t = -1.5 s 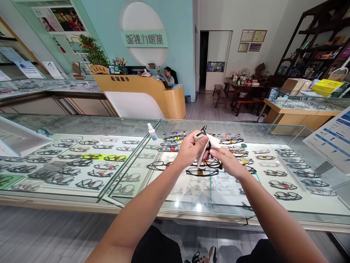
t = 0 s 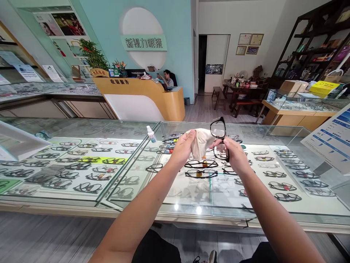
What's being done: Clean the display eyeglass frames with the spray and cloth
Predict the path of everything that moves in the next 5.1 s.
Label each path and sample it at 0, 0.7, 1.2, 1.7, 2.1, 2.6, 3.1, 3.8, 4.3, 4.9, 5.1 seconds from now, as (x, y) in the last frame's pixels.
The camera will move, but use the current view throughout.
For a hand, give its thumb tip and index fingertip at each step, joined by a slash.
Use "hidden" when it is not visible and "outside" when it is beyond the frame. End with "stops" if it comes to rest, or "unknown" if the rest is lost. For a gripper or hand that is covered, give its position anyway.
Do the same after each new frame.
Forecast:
cream cleaning cloth: (201, 143) (207, 157) (205, 155) (211, 152) (209, 156) (209, 155) (212, 154) (210, 155) (212, 152) (209, 155) (212, 152)
left hand: (196, 130)/(201, 136) (210, 143)/(213, 152) (212, 144)/(205, 156) (218, 156)/(219, 147) (216, 148)/(214, 142) (212, 144)/(214, 151) (217, 152)/(217, 143) (214, 147)/(218, 147) (218, 153)/(216, 144) (213, 144)/(217, 146) (218, 153)/(219, 145)
right hand: (223, 140)/(213, 148) (220, 140)/(209, 139) (217, 142)/(206, 143) (219, 140)/(209, 142) (215, 143)/(204, 143) (219, 140)/(209, 141) (218, 140)/(208, 139) (219, 139)/(210, 139) (216, 141)/(207, 140) (218, 139)/(209, 141) (219, 138)/(209, 140)

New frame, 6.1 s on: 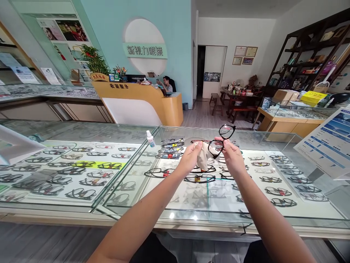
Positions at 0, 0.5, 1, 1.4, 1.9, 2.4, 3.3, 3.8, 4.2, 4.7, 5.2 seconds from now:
thick black eyeglass frames: (221, 140) (222, 143) (218, 149) (224, 139) (223, 114) (213, 102) (216, 101) (217, 102) (216, 100) stops
cream cleaning cloth: (203, 156) (172, 147) (139, 171) (133, 167) stops
left hand: (203, 141)/(205, 150) (171, 131)/(172, 137) (143, 155)/(139, 153) (218, 145)/(213, 111) (215, 121)/(201, 98) (209, 109)/(190, 96) (210, 107)/(193, 91) (212, 109)/(196, 93) (206, 106)/(193, 92) (202, 107)/(193, 93) (204, 106)/(191, 90)
right hand: (224, 141)/(215, 141) (225, 140)/(216, 144) (221, 146)/(212, 152) (225, 134)/(220, 149) (246, 101)/(228, 114) (226, 112)/(237, 97) (230, 108)/(239, 98) (232, 110)/(239, 100) (232, 109)/(239, 97) (231, 108)/(240, 94) (233, 109)/(240, 93)

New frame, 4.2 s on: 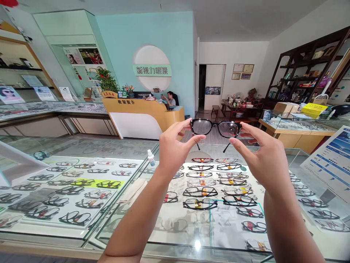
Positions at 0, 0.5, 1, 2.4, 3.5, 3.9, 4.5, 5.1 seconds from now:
thick black eyeglass frames: (215, 128) (213, 128) (214, 127) (211, 126) (210, 128) (210, 128) (209, 123) (209, 125)
left hand: (206, 135)/(193, 120) (202, 135)/(194, 120) (204, 135)/(191, 119) (199, 134)/(192, 121) (208, 137)/(189, 122) (206, 136)/(188, 120) (199, 135)/(183, 114) (200, 135)/(187, 113)
right hand: (232, 138)/(238, 124) (230, 139)/(238, 123) (232, 138)/(238, 121) (225, 136)/(232, 122) (226, 137)/(227, 123) (228, 137)/(229, 122) (235, 130)/(235, 115) (238, 129)/(237, 122)

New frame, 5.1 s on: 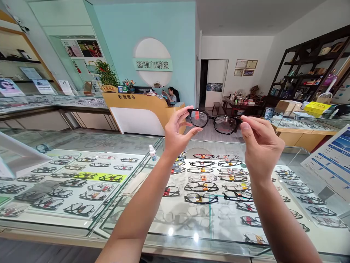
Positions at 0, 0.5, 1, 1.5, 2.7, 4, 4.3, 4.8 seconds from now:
thick black eyeglass frames: (213, 121) (219, 123) (219, 125) (215, 128) (202, 160) (171, 185) (172, 186) (166, 182)
left hand: (203, 130)/(191, 108) (211, 133)/(198, 113) (211, 132)/(196, 113) (210, 132)/(197, 111) (202, 169)/(203, 169) (169, 180)/(170, 178) (168, 181)/(170, 179) (172, 172)/(173, 170)
right hand: (244, 124)/(242, 118) (247, 120)/(245, 116) (248, 122)/(245, 121) (238, 129)/(234, 123) (212, 159)/(210, 161) (243, 217)/(239, 218) stops

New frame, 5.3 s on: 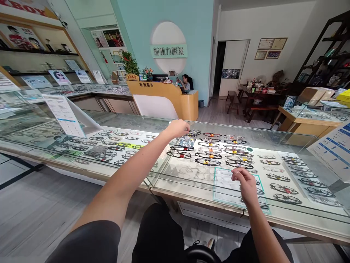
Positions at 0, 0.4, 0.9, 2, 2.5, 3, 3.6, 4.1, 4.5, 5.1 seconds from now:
thin dark eyeglass frames with white tag: (186, 132) (213, 120) (215, 128) (214, 127) (216, 131) (216, 128) (219, 131) (207, 123) (214, 126) (219, 130)
left hand: (187, 132)/(187, 133) (212, 121)/(209, 123) (215, 130)/(213, 133) (213, 129)/(212, 131) (213, 136)/(213, 138) (214, 132)/(213, 134) (218, 136)/(217, 138) (208, 125)/(207, 128) (214, 131)/(213, 133) (208, 127)/(209, 129)
right hand: (235, 170)/(232, 174) (231, 139)/(229, 144) (220, 136)/(220, 133) (227, 132)/(227, 134) (228, 131)/(227, 132) (236, 127)/(236, 127) (221, 135)/(227, 125) (227, 136)/(226, 133) (216, 138)/(218, 131) (215, 139)/(215, 134)

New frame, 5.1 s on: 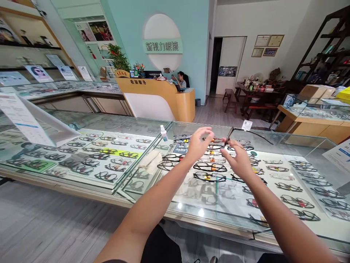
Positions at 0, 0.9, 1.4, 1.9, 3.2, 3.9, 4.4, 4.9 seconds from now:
small spray bottle: (164, 134) (160, 131) (166, 122) (209, 133) (212, 142) (217, 150) (185, 140) (165, 134)
thin dark eyeglass frames with white tag: (229, 140) (235, 136) (236, 136) (236, 135) (225, 140) (233, 139) stops
left hand: (212, 134)/(212, 136) (162, 125)/(161, 125) (171, 121)/(170, 120) (216, 139)/(214, 132) (215, 134)/(214, 147) (224, 140)/(218, 153) unknown
right hand: (221, 149)/(221, 141) (226, 146)/(225, 140) (228, 145)/(226, 138) (228, 144)/(226, 138) (225, 150)/(218, 155) (234, 141)/(224, 140) stops

